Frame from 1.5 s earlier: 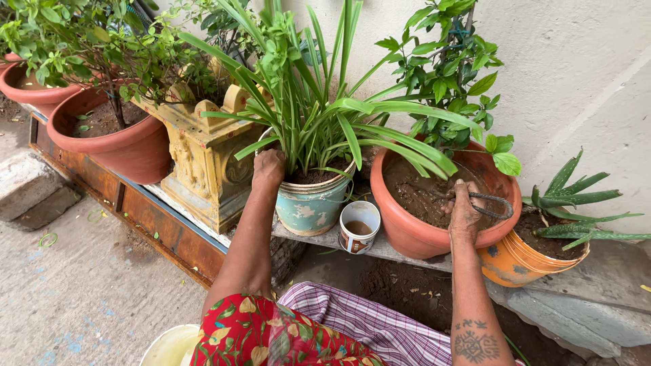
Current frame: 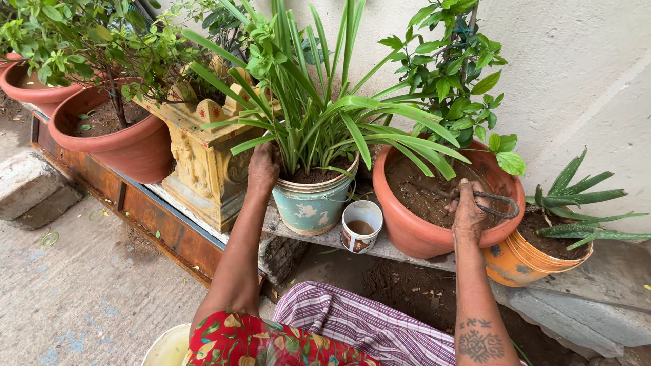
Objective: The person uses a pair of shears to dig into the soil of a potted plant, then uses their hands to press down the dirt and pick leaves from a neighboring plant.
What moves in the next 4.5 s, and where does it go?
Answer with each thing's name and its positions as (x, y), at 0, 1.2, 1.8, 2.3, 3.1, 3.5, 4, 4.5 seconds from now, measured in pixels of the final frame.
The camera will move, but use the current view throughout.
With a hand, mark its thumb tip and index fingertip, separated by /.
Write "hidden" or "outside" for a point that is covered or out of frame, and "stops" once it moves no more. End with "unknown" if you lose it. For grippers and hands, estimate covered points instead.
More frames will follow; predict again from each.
left hand: (275, 150)/(274, 146) (300, 168)/(303, 167) (293, 170)/(298, 166) (314, 160)/(302, 170) (304, 166)/(305, 157) (296, 161)/(297, 158) (308, 154)/(309, 152) (312, 162)/(310, 160)

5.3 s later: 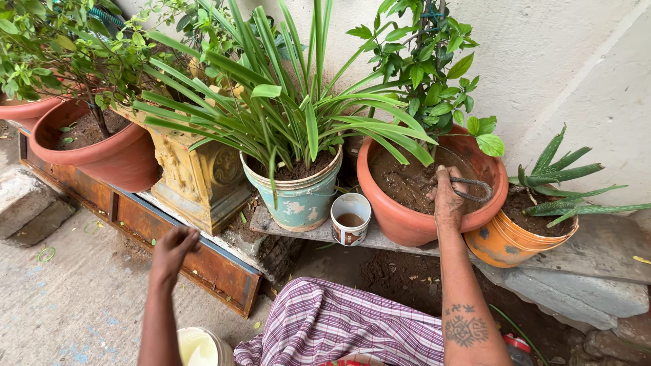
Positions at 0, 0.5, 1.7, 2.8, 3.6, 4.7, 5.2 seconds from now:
left hand: (196, 236)/(197, 234) (178, 238)/(179, 235) (245, 139)/(242, 145) (277, 163)/(281, 161) (299, 154)/(292, 162) (288, 131)/(288, 124) (276, 131)/(268, 114)

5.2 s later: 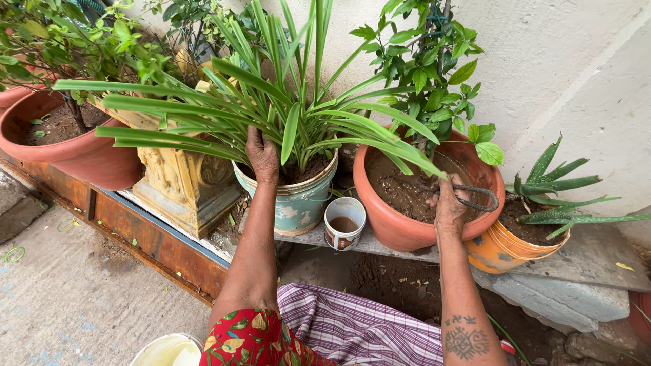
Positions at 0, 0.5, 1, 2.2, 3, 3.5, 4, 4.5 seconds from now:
left hand: (268, 134)/(261, 115) (124, 190)/(137, 161) (306, 170)/(315, 150) (309, 146)/(296, 126) (309, 131)/(304, 118) (318, 132)/(311, 138) (318, 140)/(313, 132) (310, 148)/(308, 144)

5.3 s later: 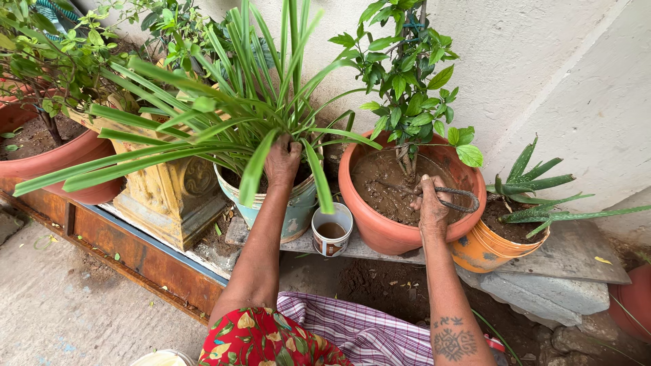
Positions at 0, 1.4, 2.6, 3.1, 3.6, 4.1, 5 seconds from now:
left hand: (295, 144)/(292, 143) (289, 166)/(261, 133) (251, 151)/(211, 134) (214, 148)/(214, 141) (221, 152)/(218, 142) (215, 156)/(219, 146) (140, 150)/(138, 149)

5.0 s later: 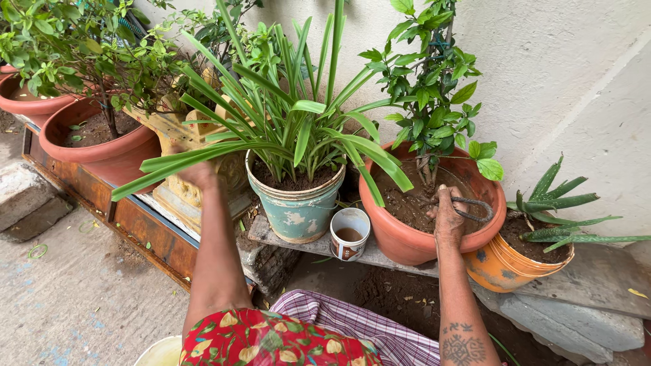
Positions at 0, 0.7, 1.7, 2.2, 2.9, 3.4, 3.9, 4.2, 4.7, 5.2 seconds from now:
left hand: (184, 148)/(183, 147) (232, 111)/(224, 96) (221, 135)/(221, 137) (152, 105)/(151, 110) (342, 195)/(348, 188) (299, 139)/(306, 131) (295, 144)/(299, 131) (300, 149)/(291, 142) (296, 118)/(298, 112) (296, 146)/(302, 136)

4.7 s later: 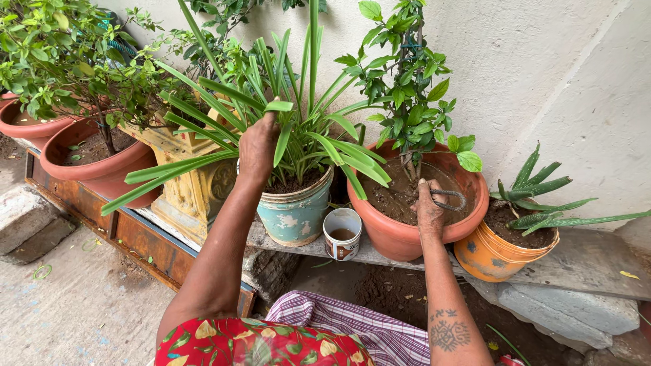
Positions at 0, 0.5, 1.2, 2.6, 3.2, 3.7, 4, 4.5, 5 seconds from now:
left hand: (278, 121)/(279, 116) (280, 148)/(285, 138) (275, 138)/(277, 124) (241, 176)/(253, 169) (246, 171)/(242, 178) (233, 158)/(233, 171) (121, 216)/(119, 212) (268, 192)/(266, 179) (269, 183)/(269, 181)

